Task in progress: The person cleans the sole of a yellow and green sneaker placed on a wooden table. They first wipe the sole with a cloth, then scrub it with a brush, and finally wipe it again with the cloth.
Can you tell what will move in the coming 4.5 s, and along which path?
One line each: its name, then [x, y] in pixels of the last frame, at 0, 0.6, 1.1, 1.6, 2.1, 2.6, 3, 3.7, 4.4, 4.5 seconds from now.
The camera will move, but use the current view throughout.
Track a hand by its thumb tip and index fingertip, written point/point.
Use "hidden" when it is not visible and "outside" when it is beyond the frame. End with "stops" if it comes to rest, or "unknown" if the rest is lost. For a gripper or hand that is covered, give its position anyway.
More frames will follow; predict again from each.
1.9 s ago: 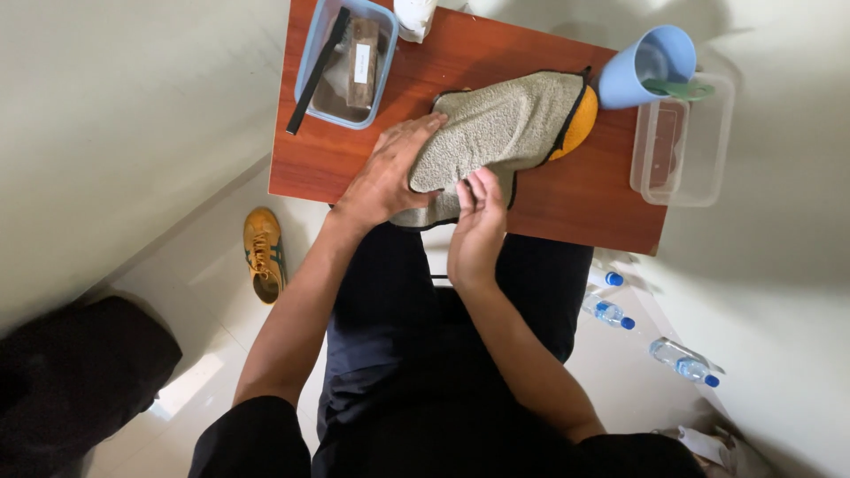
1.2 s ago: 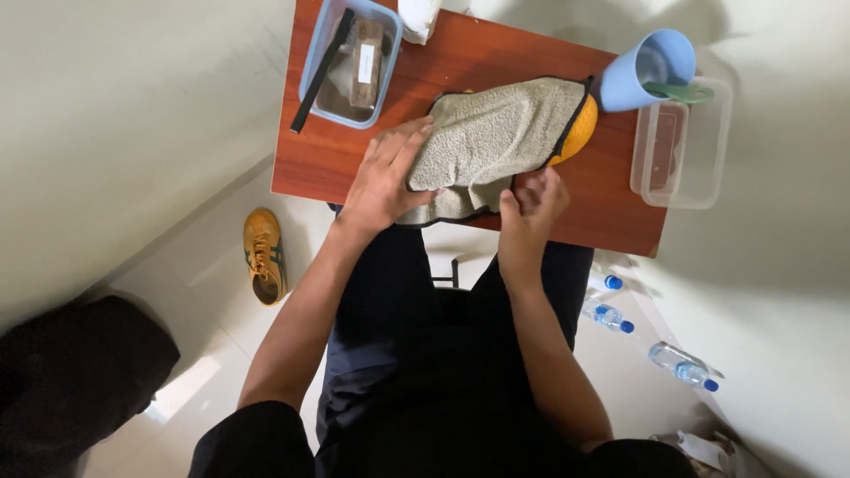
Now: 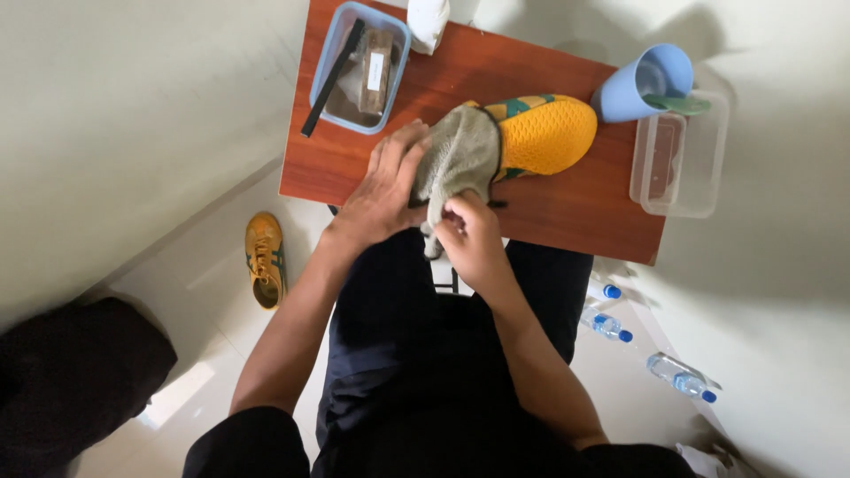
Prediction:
grey cloth with black trim: [457, 162] [460, 171] [440, 164] [409, 176] [447, 229] [510, 218] [499, 201] [480, 163] [471, 164] [469, 165]
left hand: [432, 215]/[432, 137] [431, 199]/[416, 153] [417, 192]/[406, 151] [394, 183]/[398, 173] [426, 247]/[416, 243] [499, 230]/[492, 216] [488, 212]/[481, 204] [436, 199]/[428, 140] stops
right hand: [439, 225]/[440, 219] [530, 184]/[532, 176] [484, 154]/[479, 155] [419, 196]/[411, 196] [495, 237]/[494, 233] [537, 221]/[551, 192] [518, 197]/[505, 184] [487, 164]/[483, 145] [478, 167]/[462, 153] [477, 165]/[461, 152]

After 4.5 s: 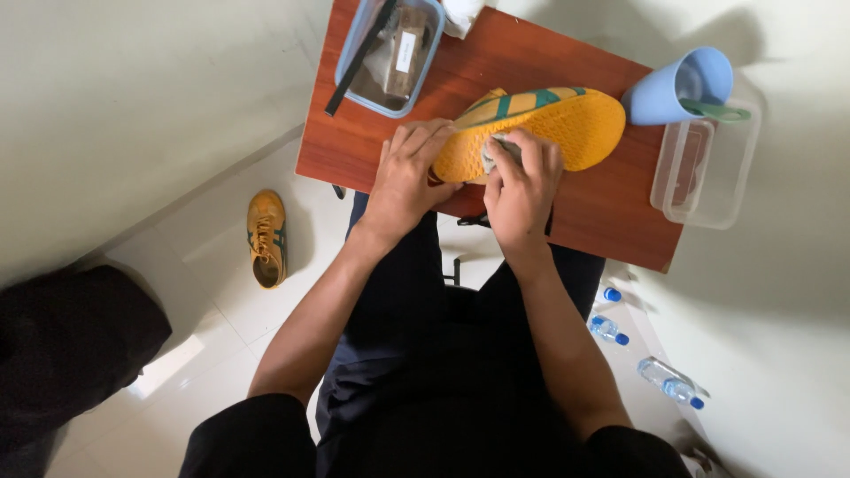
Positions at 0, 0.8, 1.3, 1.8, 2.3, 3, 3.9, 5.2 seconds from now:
grey cloth with black trim: [497, 157] [480, 163] [552, 209] [634, 239] [708, 257] [660, 230] [650, 247] [650, 247]
wooden scrub brush: [404, 52] [404, 52] [404, 52] [404, 52] [404, 52] [404, 52] [379, 50] [498, 77]
left hand: [458, 190]/[455, 131] [456, 190]/[455, 137] [483, 206]/[482, 143] [596, 252]/[618, 225] [685, 270]/[696, 253] [619, 258]/[615, 232] [365, 98]/[365, 77] [491, 133]/[471, 77]
right hand: [500, 157]/[485, 143] [480, 161]/[464, 147] [579, 197]/[575, 183] [656, 236]/[676, 250] [723, 260]/[731, 285] [625, 242]/[651, 226] [397, 50]/[383, 35] [506, 94]/[490, 74]

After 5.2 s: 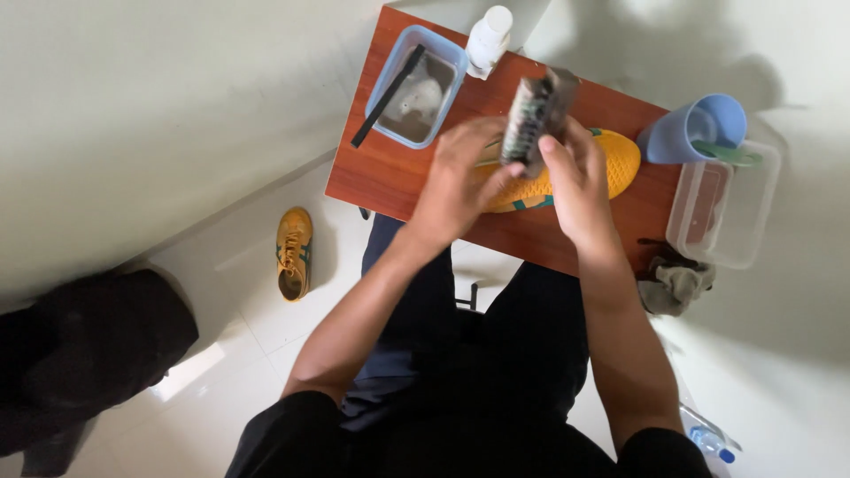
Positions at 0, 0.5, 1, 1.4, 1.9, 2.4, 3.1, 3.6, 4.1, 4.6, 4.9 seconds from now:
wooden scrub brush: [537, 122] [563, 170] [562, 155] [548, 183] [549, 205] [545, 208] [544, 203] [552, 212] [560, 189] [564, 170] [567, 190]
left hand: [528, 172]/[512, 122] [516, 200]/[517, 144] [522, 198]/[517, 150] [523, 192]/[513, 148] [523, 195]/[515, 147] [524, 194]/[513, 145] [520, 195]/[510, 147] [525, 198]/[510, 149] [528, 195]/[512, 150] stops
right hand: [544, 138]/[529, 117] [547, 187]/[576, 152] [545, 168]/[573, 131] [532, 199]/[558, 165] [533, 219]/[559, 187] [531, 223]/[555, 191] [528, 215]/[552, 181] [536, 227]/[562, 194] [543, 203]/[569, 169] [549, 182]/[576, 146] [548, 203]/[576, 168]

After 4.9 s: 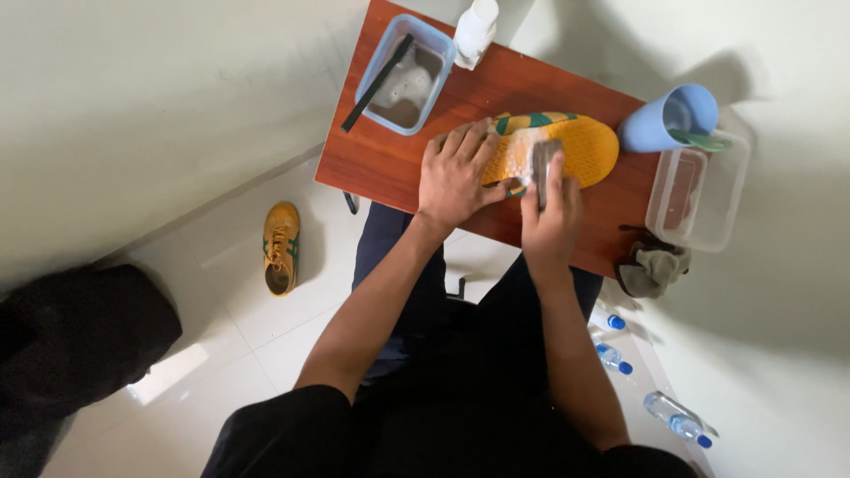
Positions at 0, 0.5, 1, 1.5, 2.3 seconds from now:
wooden scrub brush: [547, 171] [543, 185] [541, 168] [535, 141] [525, 184]
right hand: [530, 185]/[555, 150] [525, 198]/[553, 166] [522, 182]/[551, 147] [522, 157]/[544, 120] [509, 199]/[532, 164]

